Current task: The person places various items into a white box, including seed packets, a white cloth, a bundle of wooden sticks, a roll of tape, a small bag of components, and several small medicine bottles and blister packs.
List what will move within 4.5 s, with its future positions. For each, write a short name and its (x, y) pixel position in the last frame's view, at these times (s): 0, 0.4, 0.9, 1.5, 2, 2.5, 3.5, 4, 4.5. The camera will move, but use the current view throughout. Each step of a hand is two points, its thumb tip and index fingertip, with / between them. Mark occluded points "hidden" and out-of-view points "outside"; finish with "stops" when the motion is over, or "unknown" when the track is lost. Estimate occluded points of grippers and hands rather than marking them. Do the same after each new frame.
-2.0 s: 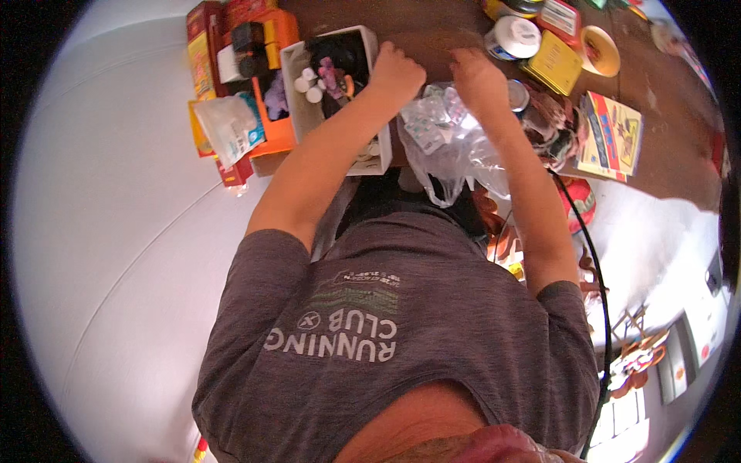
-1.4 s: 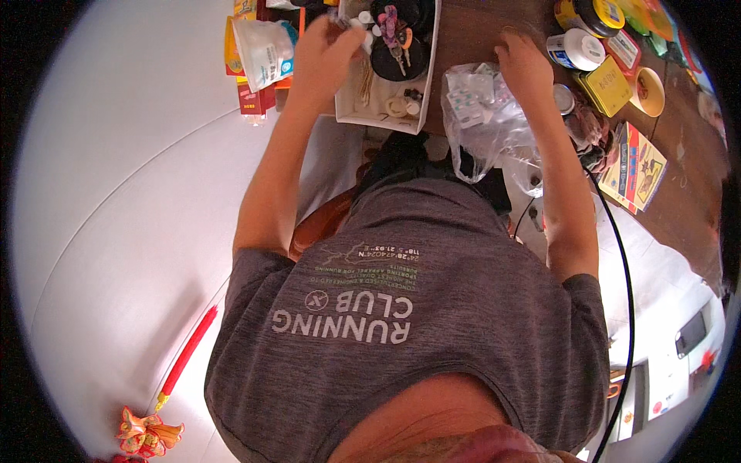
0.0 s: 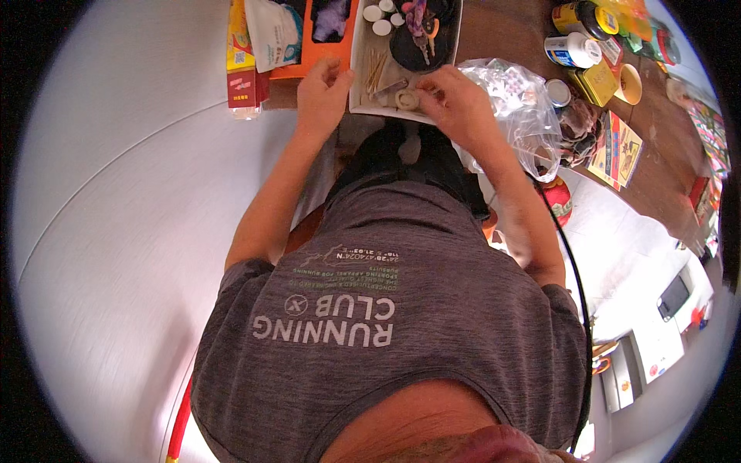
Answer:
clear plastic bag of blister packs: (516, 113) (516, 113) (503, 104) (512, 100) (535, 106) (572, 130) (393, 103) (389, 79) (409, 89)
left hand: (350, 72)/(340, 64) (365, 87)/(356, 72) (387, 96)/(383, 68) (482, 112)/(497, 95) (529, 107)/(542, 101) (535, 155)/(549, 85) (394, 88)/(403, 71) (396, 106)/(401, 77) (403, 101)/(404, 77)
right hand: (422, 93)/(427, 86) (430, 89)/(436, 85) (527, 131)/(547, 127) (527, 131)/(531, 124) (519, 119)/(532, 109) (554, 125)/(573, 110) (412, 115)/(396, 100) (414, 103)/(411, 93) (445, 77)/(438, 61)

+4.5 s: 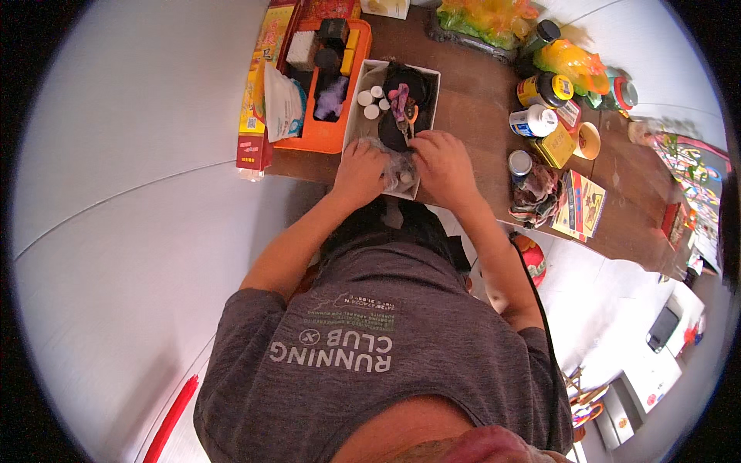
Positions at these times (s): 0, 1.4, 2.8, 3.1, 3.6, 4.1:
white cardboard box: (391, 125) (379, 125) (328, 173) (332, 168) (330, 159) (342, 153)
clear plastic bag of blister packs: (391, 168) (341, 217) stops
crumpled pink patterned rag: (536, 196) (558, 198) (415, 56) (403, 73) (439, 89) (474, 74)
left hand: (386, 177)/(388, 156) (344, 154)/(342, 159) (299, 216)/(307, 217) (302, 211)/(308, 215) (297, 203)/(305, 205) (306, 199)/(313, 202)
right hand: (421, 158)/(417, 144) (556, 208)/(570, 201) (404, 62)/(404, 43) (393, 93)/(384, 76) (429, 94)/(421, 76) (467, 80)/(464, 61)

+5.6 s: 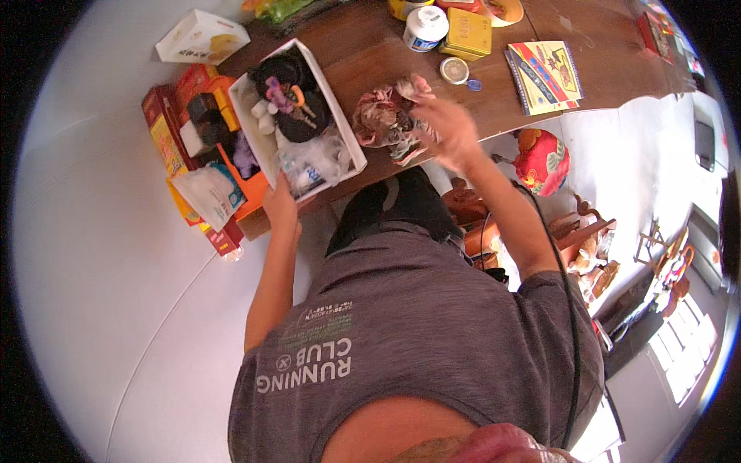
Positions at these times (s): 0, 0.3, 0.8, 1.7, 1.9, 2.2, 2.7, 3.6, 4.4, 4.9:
clear plastic bag of blister packs: (314, 162) (314, 162) (314, 162) (322, 154) (335, 146) (324, 152) stops
small blue key fob: (474, 84) (475, 85) (445, 108) (324, 133) (298, 141) stops
white medicine bottle with blue label: (425, 29) (425, 29) (425, 29) (425, 29) (425, 29) (425, 29) (421, 31) (278, 36) stops
left hand: (281, 173)/(289, 173) (290, 163)/(297, 164) (299, 165)/(300, 160) (331, 159)/(317, 138) (332, 155)/(322, 139) (318, 165)/(298, 150) (299, 176)/(296, 174) (301, 175)/(304, 167) (298, 179)/(298, 171) (299, 178)/(307, 171)
right hand: (424, 127)/(420, 107) (476, 90)/(480, 78) (444, 113)/(447, 107) (334, 160)/(324, 148) (344, 138)/(337, 125) (430, 34)/(433, 4) (425, 33)/(418, 6) (281, 33)/(276, 11) outside (280, 37)/(268, 17)

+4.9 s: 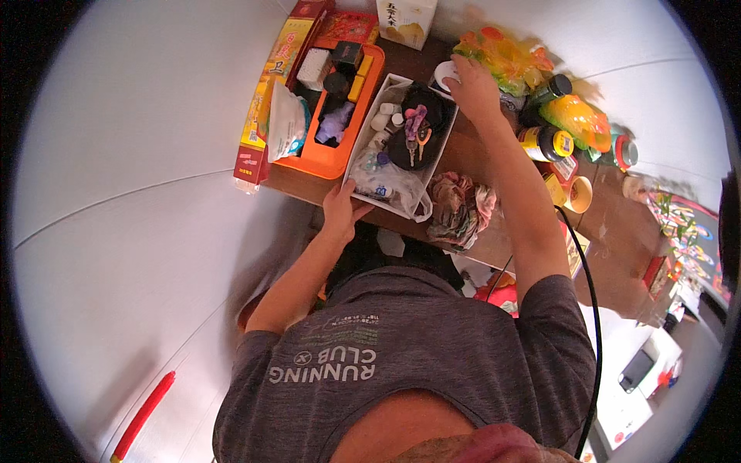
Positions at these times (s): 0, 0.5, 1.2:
white cardboard box: (401, 145) (402, 114) (404, 114)
white medicine bottle with blue label: (446, 78) (497, 110) (460, 184)
left hand: (350, 181)/(356, 180) (355, 153)/(363, 155) (356, 163)/(355, 167)
right hand: (446, 79)/(455, 58) (507, 113)/(522, 90) (468, 193)/(476, 163)

